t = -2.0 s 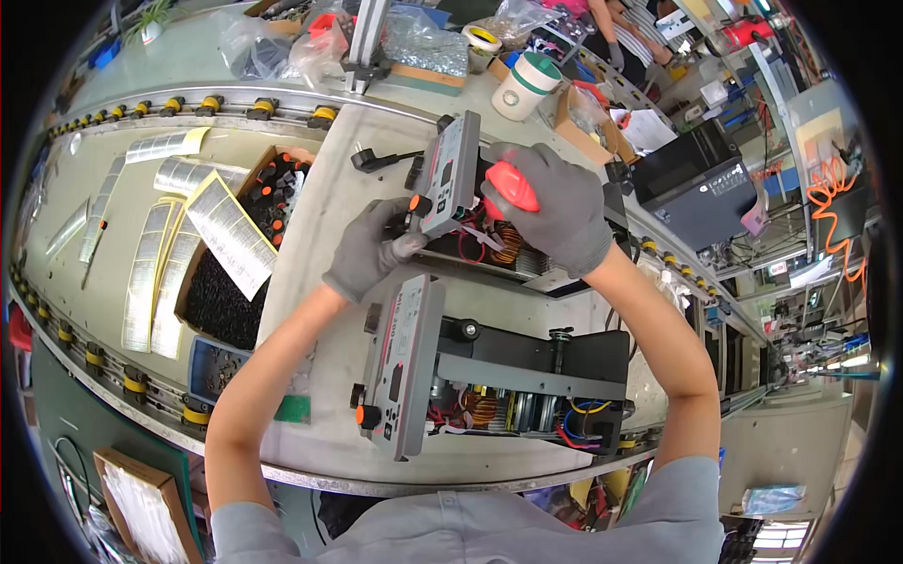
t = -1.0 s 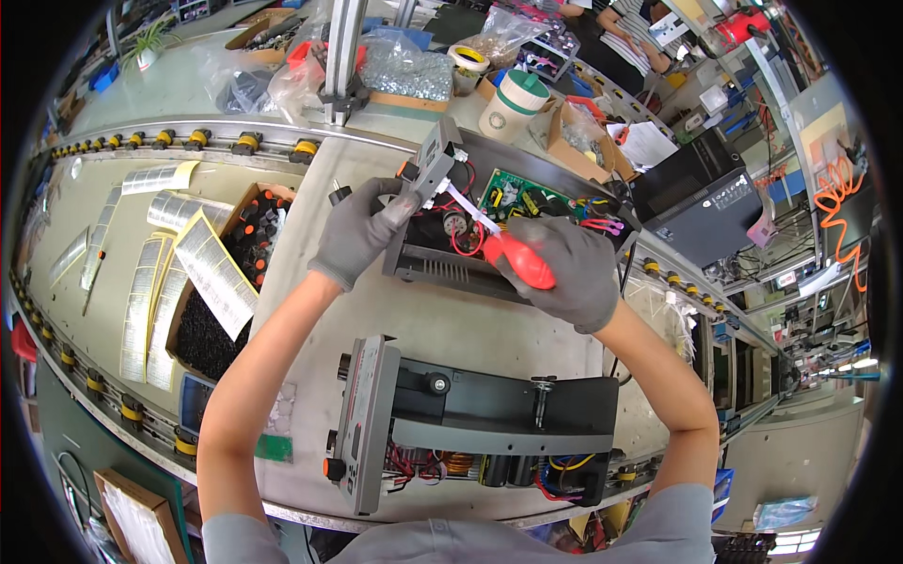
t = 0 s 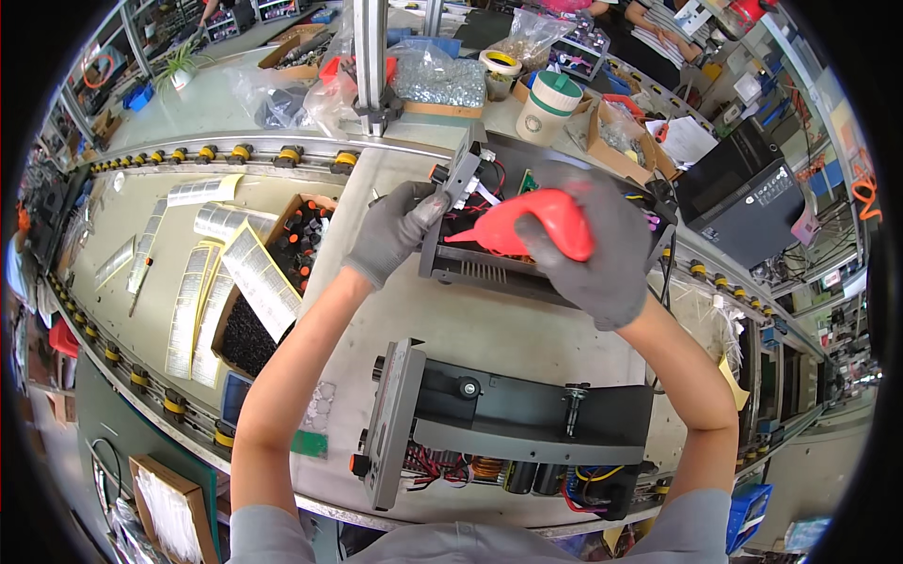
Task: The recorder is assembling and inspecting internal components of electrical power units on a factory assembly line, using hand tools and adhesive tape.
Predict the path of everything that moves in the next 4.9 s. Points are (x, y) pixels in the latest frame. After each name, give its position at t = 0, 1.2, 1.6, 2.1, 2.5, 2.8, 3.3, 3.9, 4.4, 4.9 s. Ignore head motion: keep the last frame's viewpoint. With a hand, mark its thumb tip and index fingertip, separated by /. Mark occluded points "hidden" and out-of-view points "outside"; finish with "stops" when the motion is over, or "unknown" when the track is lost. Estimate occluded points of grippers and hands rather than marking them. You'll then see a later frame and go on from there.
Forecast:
red glue bottle: (531, 226) (558, 202) (577, 206) (573, 197) (615, 205) (547, 219) (535, 217) (620, 273) (581, 254) (595, 239)
open grey power unit: (533, 223) (525, 225) (531, 228) (531, 232) (533, 231) (544, 226) (542, 228) (525, 266) (533, 277) (533, 277)
left hand: (448, 198)/(433, 195) (450, 192)/(435, 194) (450, 194)/(438, 197) (447, 199)/(434, 198) (448, 193)/(436, 196) (443, 194)/(433, 200) (443, 194)/(435, 200) (422, 283)/(410, 243) (393, 326)/(379, 281) (403, 467)/(383, 419)
right hand: (529, 216)/(553, 170) (554, 201)/(581, 159) (562, 212)/(597, 166) (564, 197)/(594, 157) (618, 203)/(655, 170) (535, 231)/(567, 194) (521, 229)/(543, 188) (630, 281)/(670, 233) (586, 247)/(609, 206) (603, 222)/(622, 189)

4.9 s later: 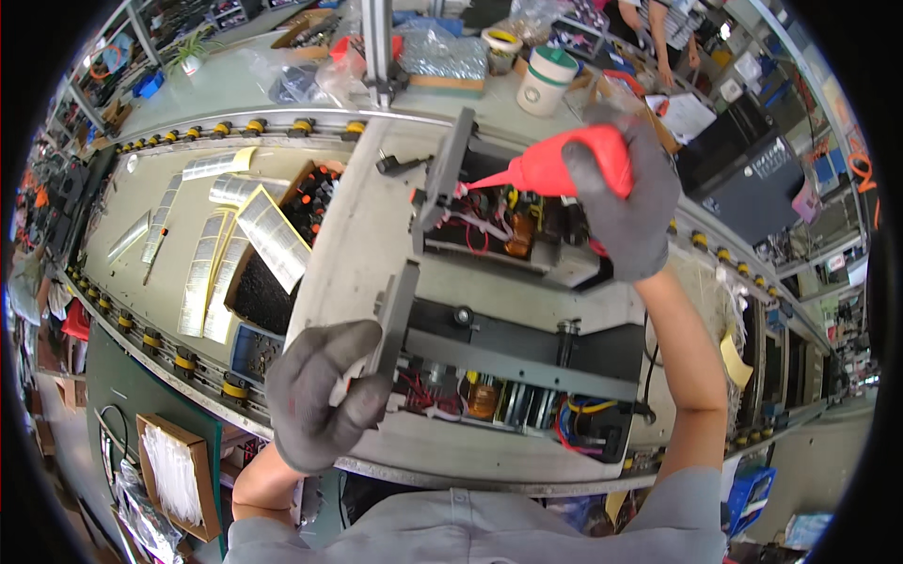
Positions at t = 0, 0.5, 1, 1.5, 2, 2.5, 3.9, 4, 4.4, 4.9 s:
red glue bottle: (567, 165) (748, 448) (653, 438) (649, 427) (440, 426) (418, 391) (513, 423) (510, 418) (488, 434) (481, 449)
open grey power unit: (505, 374) (505, 374) (497, 379) (493, 386) (425, 384) (425, 384) (486, 371) (483, 368) (490, 374) (499, 377)
left hand: (386, 383)/(367, 330) (568, 450)/(590, 424) (582, 434)/(586, 415) (575, 441)/(586, 413) (478, 468)/(478, 453) (367, 434)/(341, 403) (389, 364)/(375, 335) (388, 363)/(376, 332) (386, 364)/(380, 334) (373, 365)/(372, 335)
right hand: (573, 149)/(589, 118) (775, 484)/(813, 410) (657, 431)/(702, 410) (650, 422)/(690, 391) (432, 420)/(414, 399) (412, 390)/(385, 359) (514, 412)/(530, 408) (508, 410)/(523, 402) (479, 421)/(477, 412) (477, 453)/(521, 436)

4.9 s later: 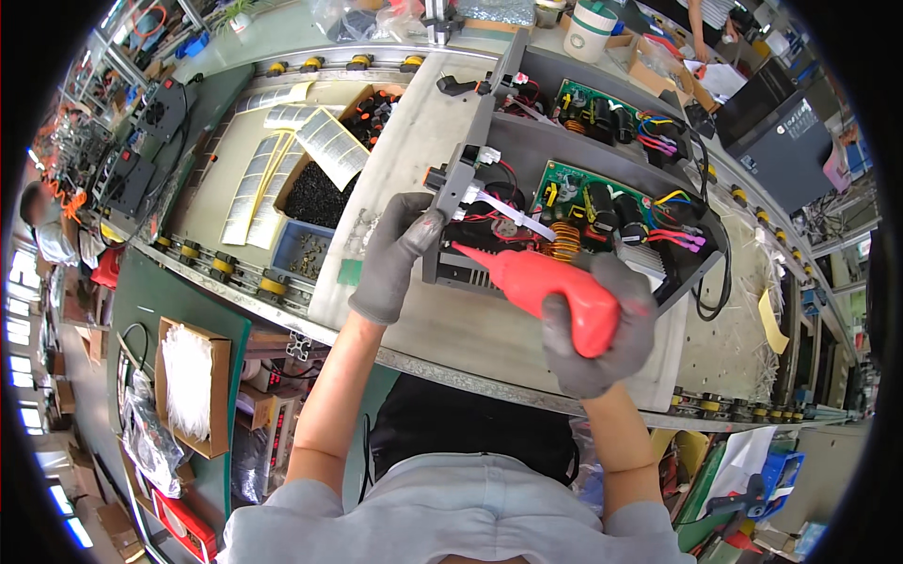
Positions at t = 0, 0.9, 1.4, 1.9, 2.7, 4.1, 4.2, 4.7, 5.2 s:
red glue bottle: (550, 289) (565, 288) (597, 283) (572, 281) (553, 289) (604, 305) (592, 300) (586, 284) (611, 297)
open grey power unit: (567, 223) (573, 217) (576, 217) (572, 219) (562, 244) (550, 246) (547, 244) stops
left hand: (440, 216)/(438, 203) (436, 217)/(435, 207) (435, 220)/(433, 210) (433, 223)/(436, 216) (423, 270)/(418, 227) (466, 310)/(383, 228) (467, 310)/(386, 227) (465, 313)/(387, 226) (439, 324)/(366, 248)
right hand: (544, 301)/(595, 264) (534, 303)/(605, 266) (565, 306)/(624, 276) (541, 302)/(616, 268) (533, 302)/(593, 274) (602, 331)/(662, 288) (586, 321)/(649, 284) (585, 298)/(636, 259) (622, 313)/(664, 266)

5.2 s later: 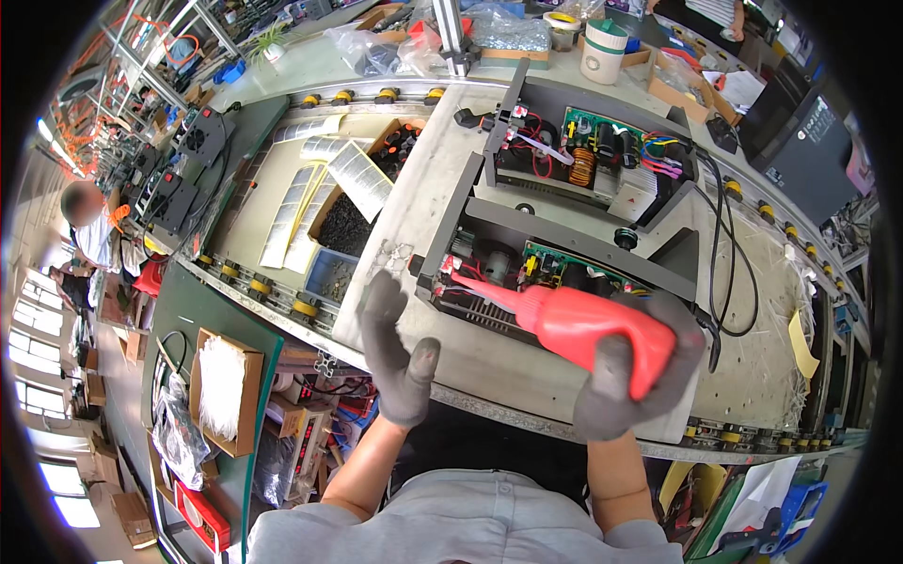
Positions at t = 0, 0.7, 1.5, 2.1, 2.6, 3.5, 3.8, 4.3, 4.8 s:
red glue bottle: (593, 330) (364, 294) (390, 229) (317, 268) (311, 285) (409, 341) (397, 355) (564, 413) (594, 442)
stained grey rag: hidden hidden hidden outside (723, 546) (441, 272) (484, 288) (607, 416) (637, 473)
left hand: (437, 350)/(380, 280) (366, 303)/(385, 272) (382, 211)/(412, 204) (285, 264)/(322, 231) (266, 271)/(307, 240) (387, 339)/(443, 320) (387, 364)/(429, 337) (565, 448)/(569, 395) (587, 475)/(593, 433)
right hand: (600, 347)/(652, 297) (488, 276)/(475, 262) (486, 312)/(478, 277) outside (762, 555)/(767, 559) (460, 268)/(447, 267) (486, 307)/(479, 304) (636, 417)/(607, 372) (655, 463)/(661, 441)

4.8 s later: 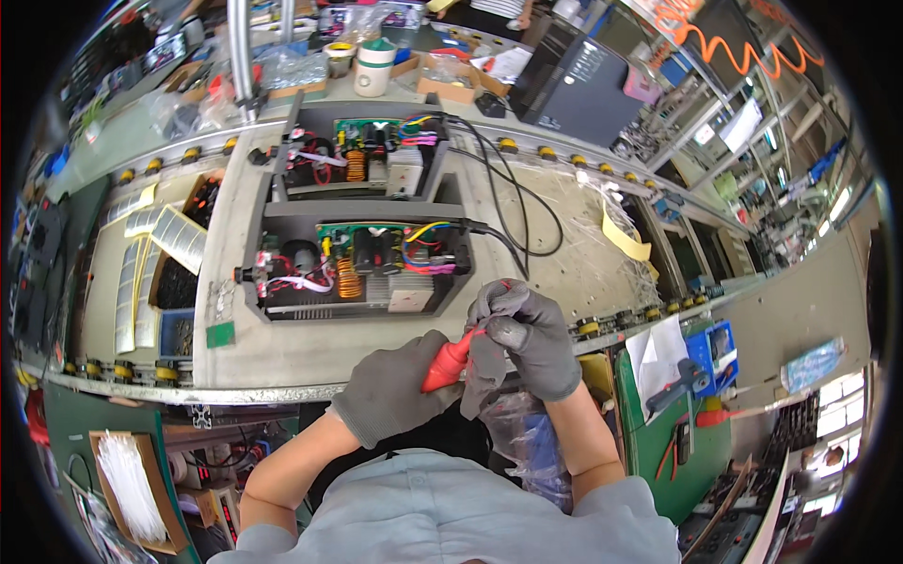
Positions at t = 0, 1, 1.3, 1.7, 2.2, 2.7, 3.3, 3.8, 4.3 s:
red glue bottle: (447, 364) (534, 385) (534, 366) (584, 389) (692, 413) (687, 399) stops
open grey power unit: (356, 262) (356, 262) (356, 262) (356, 262) (356, 262) (356, 262) (318, 276) (344, 243) (344, 243)
stained grey rag: (490, 352) (741, 402) hidden hidden hidden hidden hidden hidden hidden
black power cords: (519, 204) (519, 204) (519, 204) (519, 204) (519, 204) (519, 204) (517, 199) (488, 167) (518, 78)
left hand: (459, 392)/(441, 356) (543, 407)/(546, 381) (545, 386)/(547, 363) (574, 420)/(581, 358) (409, 365)/(408, 334) (236, 203)/(243, 203) (182, 195)/(200, 206) (192, 140)/(204, 151) (358, 45)/outside
right hand: (498, 335)/(493, 319) (751, 409)/(751, 402) (714, 405)/(716, 401) (561, 396)/(586, 373) (667, 408)/(676, 406) (655, 330)/(669, 322) (516, 195)/(507, 201) (483, 163)/(465, 170) (510, 39)/(504, 47)

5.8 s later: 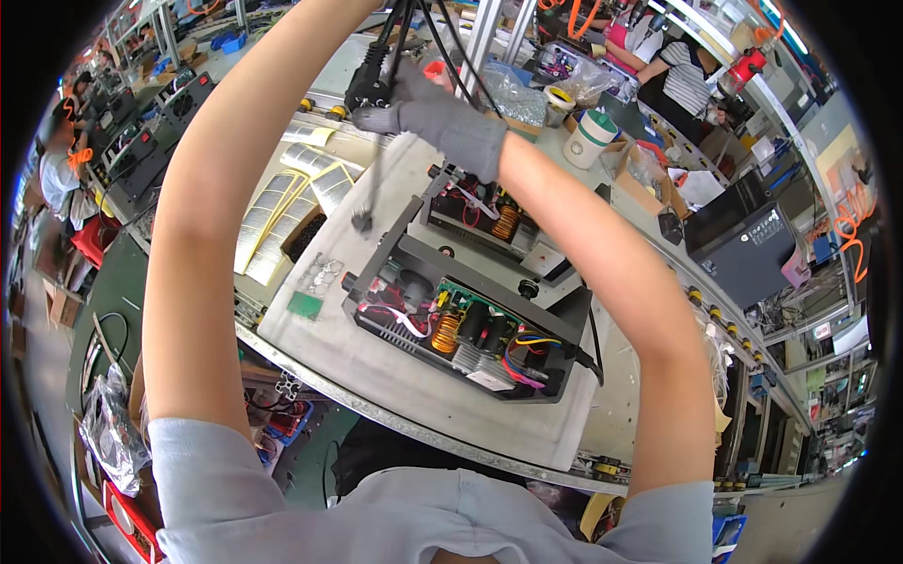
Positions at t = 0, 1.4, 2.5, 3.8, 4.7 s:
open grey power unit: (497, 219) (502, 214) (713, 325) hidden hidden
open grey power unit: (466, 321) (460, 333) (704, 411) hidden hidden
black power cords: (395, 49) (585, 329) (669, 324) hidden hidden
off-white pallet board: (437, 296) (455, 287) (668, 372) hidden hidden
dark green pallet board: (187, 151) (187, 151) hidden (166, 153) (217, 217)
grey power unit with rear fan: (125, 168) (125, 168) hidden (117, 173) (152, 214)
grey power unit with rear fan: (174, 113) (174, 113) hidden (166, 115) (217, 133)
left hand: outside (406, 235)/(388, 202) (271, 167)/(267, 151) (155, 214)/(151, 213) (246, 293)/(243, 278)
right hand: (343, 124)/(364, 72) (608, 453)/(610, 445) (613, 410)/(630, 404) (673, 360)/(685, 354) (341, 278)/(340, 274)

